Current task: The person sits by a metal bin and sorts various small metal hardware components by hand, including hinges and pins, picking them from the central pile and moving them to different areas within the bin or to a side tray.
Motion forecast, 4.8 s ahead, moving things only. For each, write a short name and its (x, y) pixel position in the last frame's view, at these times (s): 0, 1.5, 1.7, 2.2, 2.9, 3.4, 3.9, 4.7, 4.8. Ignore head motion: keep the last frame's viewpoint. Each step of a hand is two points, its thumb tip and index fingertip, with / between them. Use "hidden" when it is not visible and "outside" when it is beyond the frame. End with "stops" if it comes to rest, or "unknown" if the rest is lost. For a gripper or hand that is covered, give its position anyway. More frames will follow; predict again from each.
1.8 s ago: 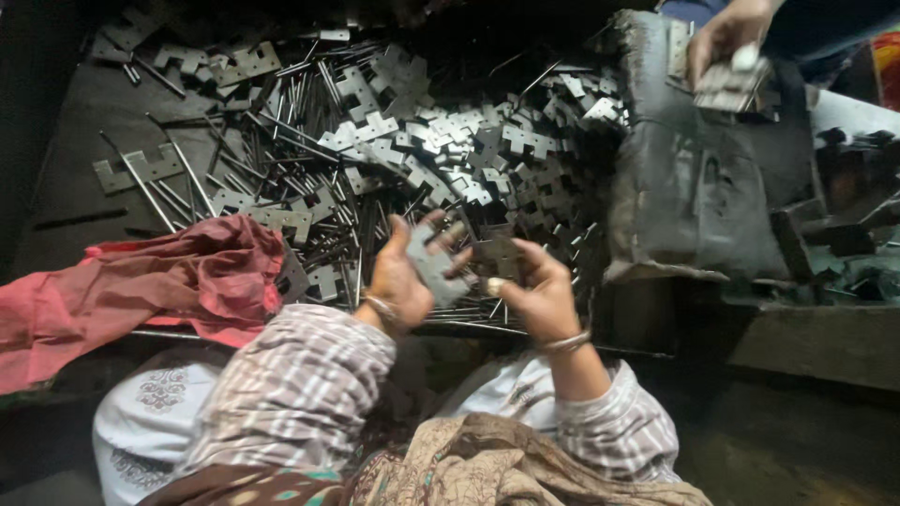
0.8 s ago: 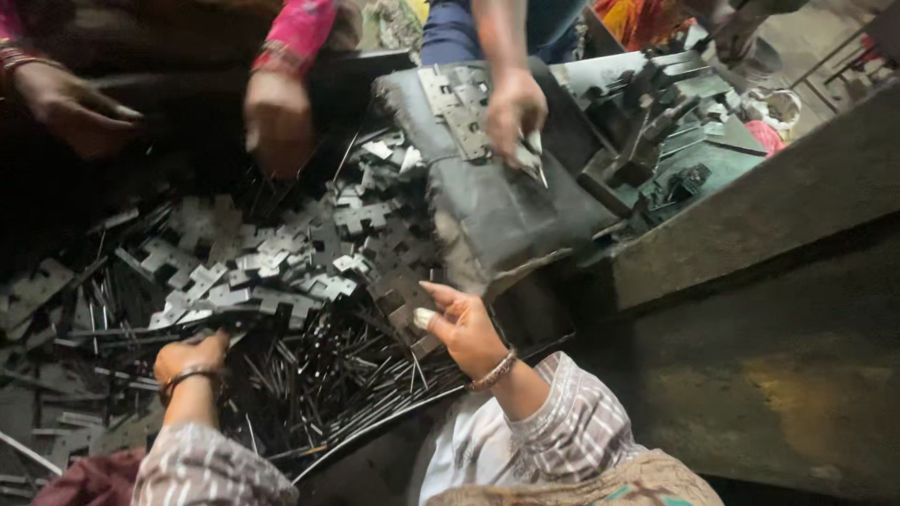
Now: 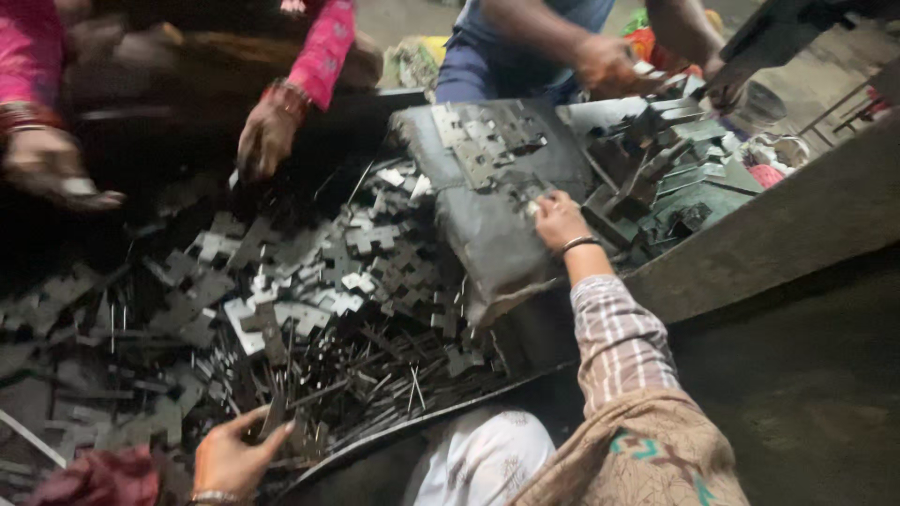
notched steel hinge leaf: (526, 197) (553, 202) stops
notched steel hinge leaf: (526, 197) (553, 202) stops
notched steel hinge leaf: (274, 410) (175, 449) (195, 443) (232, 434) (289, 436) (283, 444) (293, 426) (517, 221) (541, 199)
notched steel hinge leaf: hidden (374, 338) (344, 367) (388, 358) (302, 434) (291, 446) (293, 426) (517, 221) (541, 199)
left hand: (285, 428)/(267, 412) (184, 399)/(206, 391) (196, 393)/(211, 373) (228, 403)/(249, 382) (294, 418)/(331, 406) (289, 432)/(310, 413) (288, 434)/(308, 422) (299, 441)/(275, 414) (300, 437)/(282, 415)
right hand: (540, 208)/(539, 198) (394, 305)/(390, 299) (378, 353)/(367, 340) (413, 372)/(417, 346) (338, 483)/(299, 434) (336, 478)/(306, 445) (342, 467)/(312, 433) (537, 243)/(535, 206) (556, 228)/(555, 188)

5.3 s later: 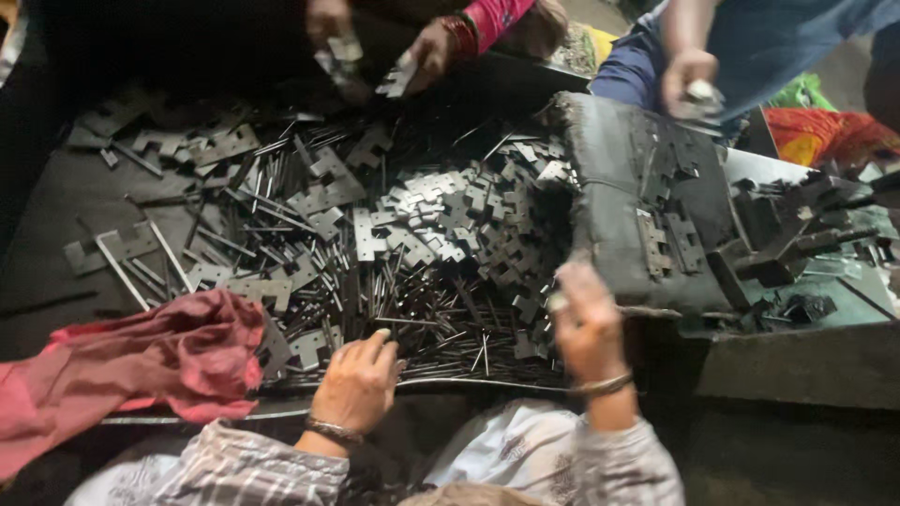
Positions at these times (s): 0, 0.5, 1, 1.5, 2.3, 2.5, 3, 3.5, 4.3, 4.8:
red cloth: (141, 365) (71, 376) outside outside stops
notched steel hinge leaf: hidden hidden hidden hidden hidden (356, 332) (247, 302) (380, 320) (352, 323) (364, 340)
notched steel hinge leaf: hidden hidden hidden hidden hidden hidden hidden (467, 276) (490, 319) (369, 341)
left hand: (398, 367)/(389, 343) (250, 348)/(198, 292) (86, 348)/(12, 313) (247, 337)/(214, 302) (315, 375)/(308, 336) (331, 346)/(336, 326) (254, 314)/(258, 271) (364, 324)/(362, 323) (355, 310)/(356, 300) (337, 315)/(372, 309)
right hand: (561, 301)/(563, 275) (458, 328)/(461, 310) (450, 330)/(452, 317) (450, 333)/(450, 320) (448, 325)/(447, 310) (458, 288)/(456, 271) (447, 263)/(431, 247) (464, 277)/(464, 267) (495, 309)/(490, 294) (381, 369)/(360, 324)

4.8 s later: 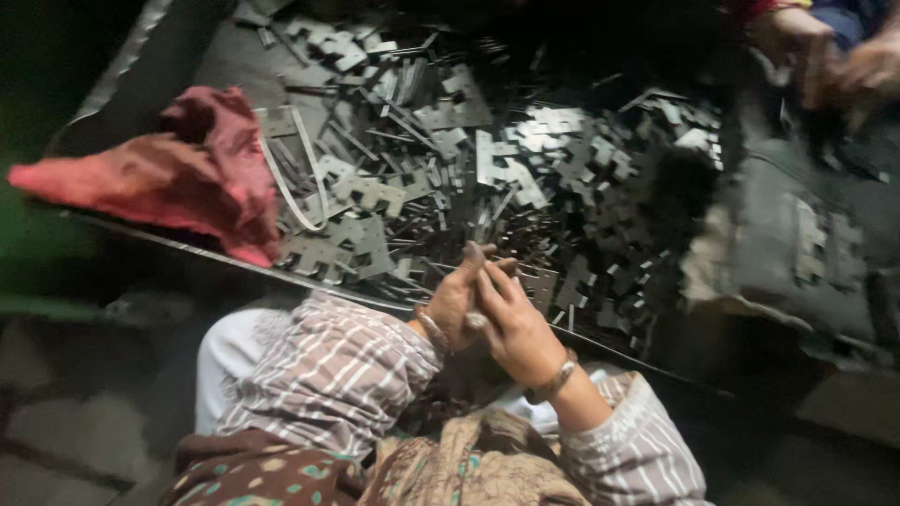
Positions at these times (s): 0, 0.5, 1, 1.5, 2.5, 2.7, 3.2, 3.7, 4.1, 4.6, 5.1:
notched steel hinge leaf: (481, 278) (657, 266) (830, 241) (809, 236) stops
notched steel hinge leaf: (485, 281) (657, 266) (830, 241) (809, 236) stops
notched steel hinge leaf: hidden hidden hidden hidden (381, 185) (336, 198) (519, 273) (640, 232) (851, 214) (845, 203) (845, 203)
notched steel hinge leaf: hidden hidden hidden hidden (510, 266) (513, 264) (524, 272) (640, 232) (851, 214) (845, 203) (845, 203)
notched steel hinge leaf: hidden hidden hidden hidden hidden hidden hidden hidden hidden (475, 277) (465, 220)
left hand: (467, 247)/(496, 252) (416, 242)/(393, 210) (396, 236)/(401, 211) (467, 314)/(457, 296) (383, 208)/(393, 179) (360, 221)/(345, 186) (503, 248)/(528, 264) (410, 260)/(376, 223) (396, 273)/(368, 235) (464, 265)/(469, 251) (467, 192)/(477, 186)
right hand: (494, 309)/(489, 261) (669, 294)/(685, 258) (791, 249)/(808, 214) (550, 303)/(555, 291) (537, 270)/(521, 249) (540, 275)/(525, 256) (529, 303)/(536, 286) (642, 265)/(646, 243) (851, 239)/(880, 205) (576, 291)/(587, 253) (597, 303)/(608, 277)

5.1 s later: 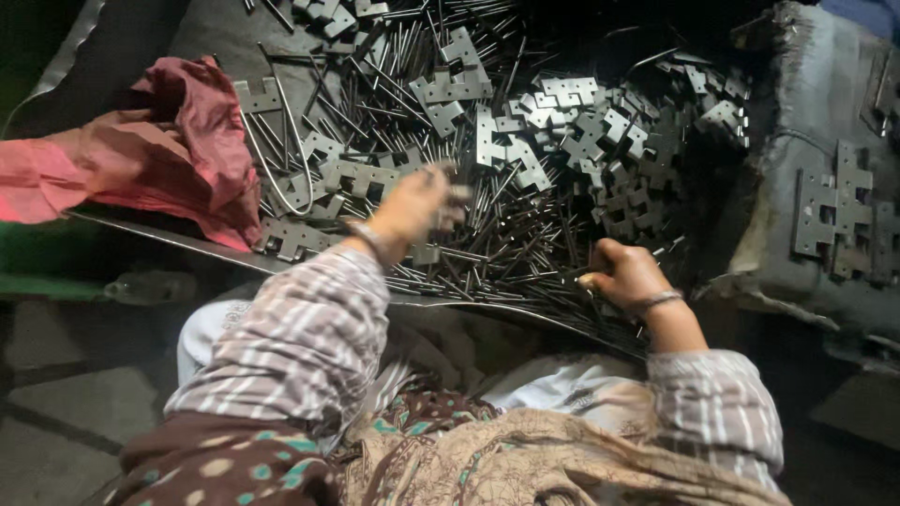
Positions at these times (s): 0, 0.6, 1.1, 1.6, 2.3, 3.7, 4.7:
notched steel hinge leaf: (447, 204) (435, 197) (488, 247) (495, 261) (466, 265) (722, 236) (885, 191)
notched steel hinge leaf: (596, 270) (602, 261) (578, 250) (507, 268) (466, 265) (722, 236) (885, 191)
left hand: (448, 175)/(460, 168) (448, 211)/(454, 203) (518, 246)/(516, 235) (506, 246)/(507, 251) (411, 212)/(470, 213) (347, 253)/(356, 223) (364, 227)/(357, 220)
right hand: (589, 285)/(600, 258) (610, 278)/(616, 250) (579, 273)/(589, 244) (524, 307)/(521, 260) (500, 294)/(500, 269) (722, 261)/(741, 230) (583, 262)/(578, 235)

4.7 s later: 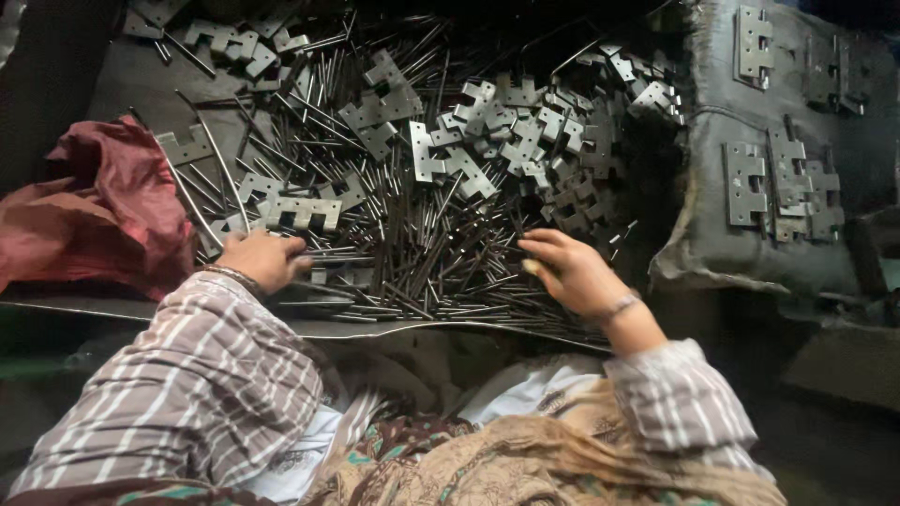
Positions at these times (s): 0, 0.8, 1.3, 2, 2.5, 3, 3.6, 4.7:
notched steel hinge leaf: (307, 212) (307, 212) (320, 202) (302, 220) (432, 249) (518, 212) (777, 176) hidden
notched steel hinge leaf: hidden hidden hidden (462, 176) (469, 231) (519, 212) (777, 176) hidden
left hand: (308, 264)/(301, 258) (327, 289)/(330, 269) (321, 241)/(308, 219) (321, 266)/(310, 179) (396, 201)/(436, 217) (386, 213)/(347, 187) (371, 232)/(378, 206) (395, 201)/(375, 202)
right hand: (526, 268)/(518, 242) (513, 208)/(513, 193) (592, 229)/(594, 185) (485, 189)/(463, 172) (475, 247)/(470, 214) (546, 242)/(538, 215) (770, 181)/(774, 165) (445, 217)/(462, 189)

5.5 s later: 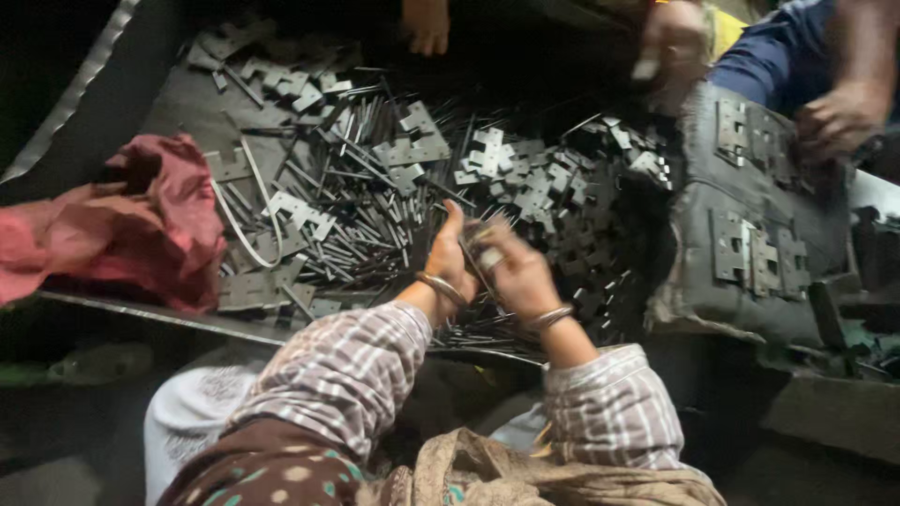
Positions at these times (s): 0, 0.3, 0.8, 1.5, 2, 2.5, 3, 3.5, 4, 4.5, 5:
notched steel hinge leaf: (475, 253) (534, 263) (790, 215) (757, 234) (757, 234) hidden hidden hidden hidden hidden hidden
notched steel hinge leaf: hidden hidden hidden (397, 180) (425, 223) (467, 271) (552, 282) (786, 226) (810, 249) hidden hidden
notched steel hinge leaf: hidden hidden hidden (527, 205) (546, 253) (474, 274) (552, 282) (786, 226) (810, 249) hidden hidden
left hand: (445, 202)/(480, 221) (512, 237)/(496, 218) (481, 245)/(475, 231) (406, 185)/(414, 181) (440, 221)/(439, 216) (451, 220)/(482, 225) (331, 252)/(310, 224) (294, 256)/(298, 235) (351, 255)/(349, 234) (439, 295)/(464, 265) (403, 213)/(379, 183)
right hand: (492, 257)/(494, 221) (538, 271)/(548, 231) (792, 233)/(804, 202) (537, 227)/(536, 222) (566, 262)/(573, 241) (478, 303)/(481, 263) (581, 288)/(569, 263) (800, 237)/(810, 214) (593, 320)/(591, 291) (586, 316)/(595, 295) (584, 298)/(584, 296)

